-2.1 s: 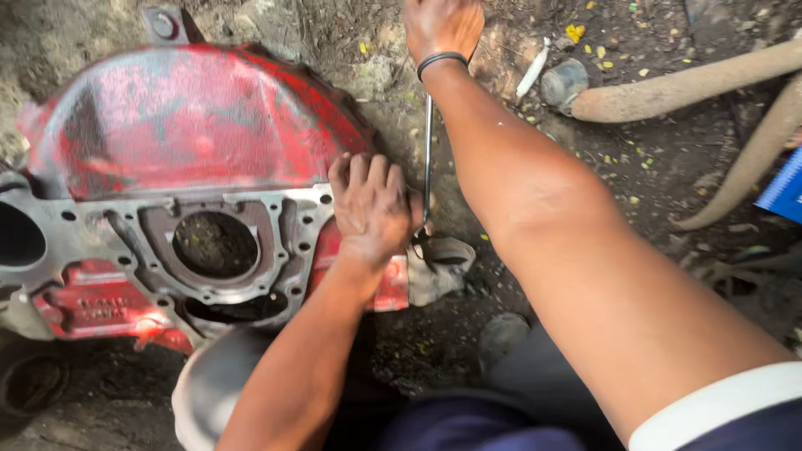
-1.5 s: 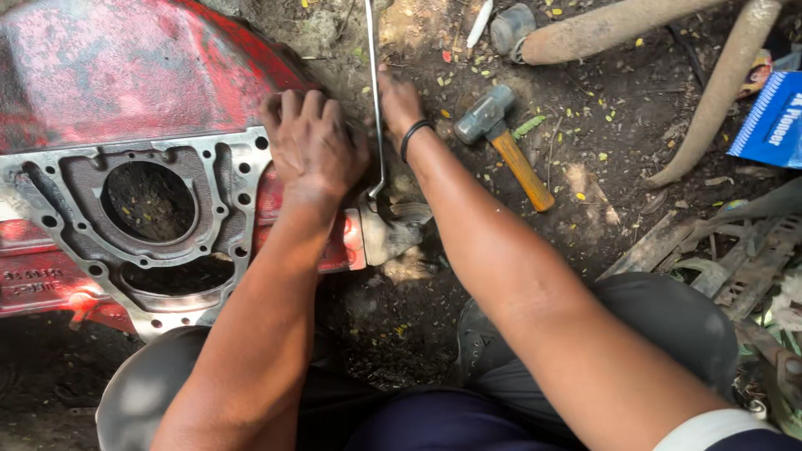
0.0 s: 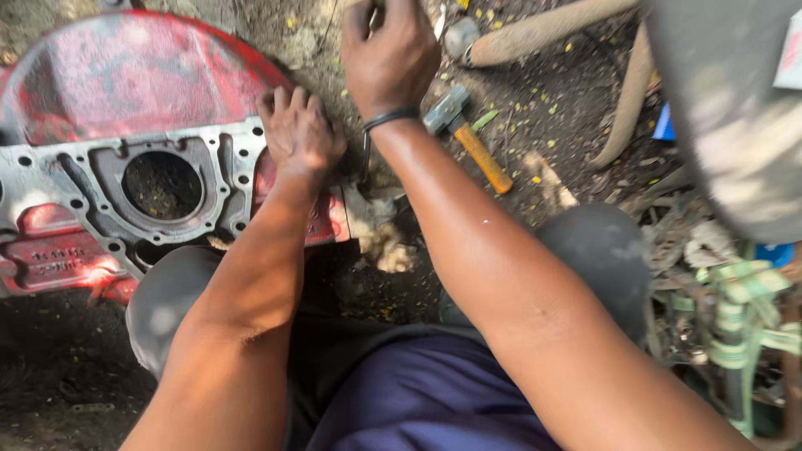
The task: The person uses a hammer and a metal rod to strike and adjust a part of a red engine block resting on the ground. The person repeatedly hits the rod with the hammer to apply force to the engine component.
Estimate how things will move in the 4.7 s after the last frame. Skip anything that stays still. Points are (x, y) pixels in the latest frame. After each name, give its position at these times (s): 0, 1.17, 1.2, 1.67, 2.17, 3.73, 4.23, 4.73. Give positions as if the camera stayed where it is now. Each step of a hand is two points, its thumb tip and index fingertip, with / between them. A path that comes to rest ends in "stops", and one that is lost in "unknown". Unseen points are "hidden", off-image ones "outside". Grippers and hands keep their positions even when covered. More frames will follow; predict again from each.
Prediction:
long metal ring wrench: (368, 132) (371, 97) (374, 98) (383, 95) (372, 115) (367, 130) (357, 65) hidden
right hand: outside (357, 62)/(359, 93) (359, 66)/(363, 98) (367, 100)/(373, 125) (357, 123)/(360, 139) outside outside unknown

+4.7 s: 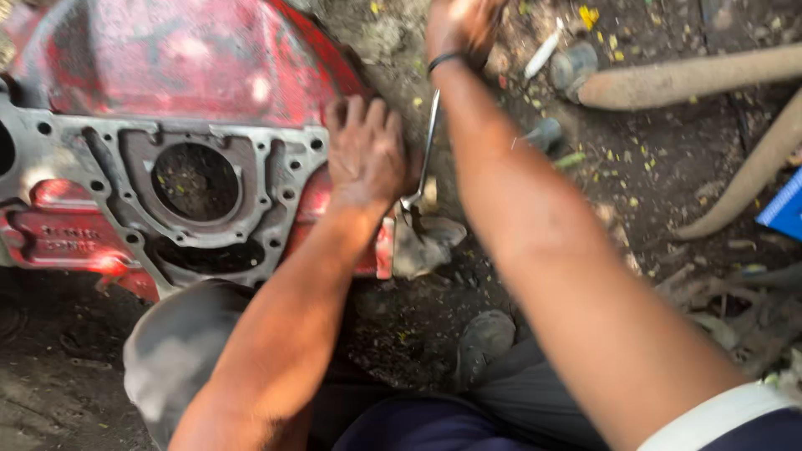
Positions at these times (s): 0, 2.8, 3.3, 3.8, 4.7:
left hand: (411, 144)/(395, 128) (404, 127)/(387, 112) (404, 132)/(387, 117) (415, 125)/(394, 107) (399, 110)/(386, 103)

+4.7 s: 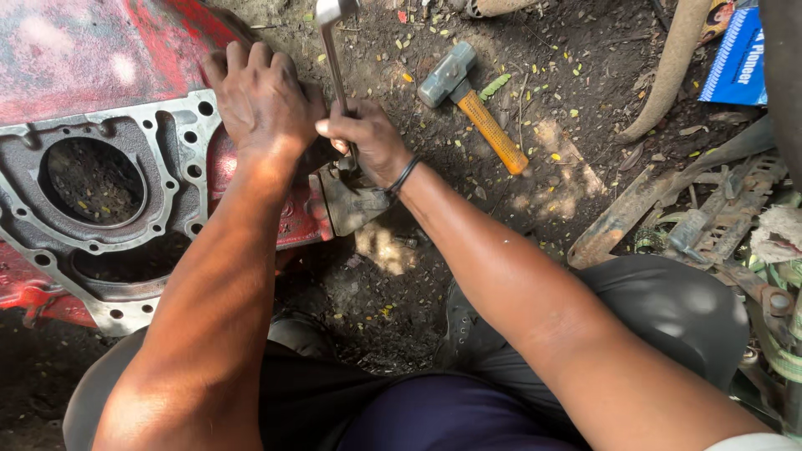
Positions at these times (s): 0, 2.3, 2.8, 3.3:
left hand: (303, 86)/(287, 81) (286, 80)/(265, 65) (300, 98)/(281, 79) (303, 91)/(278, 74)

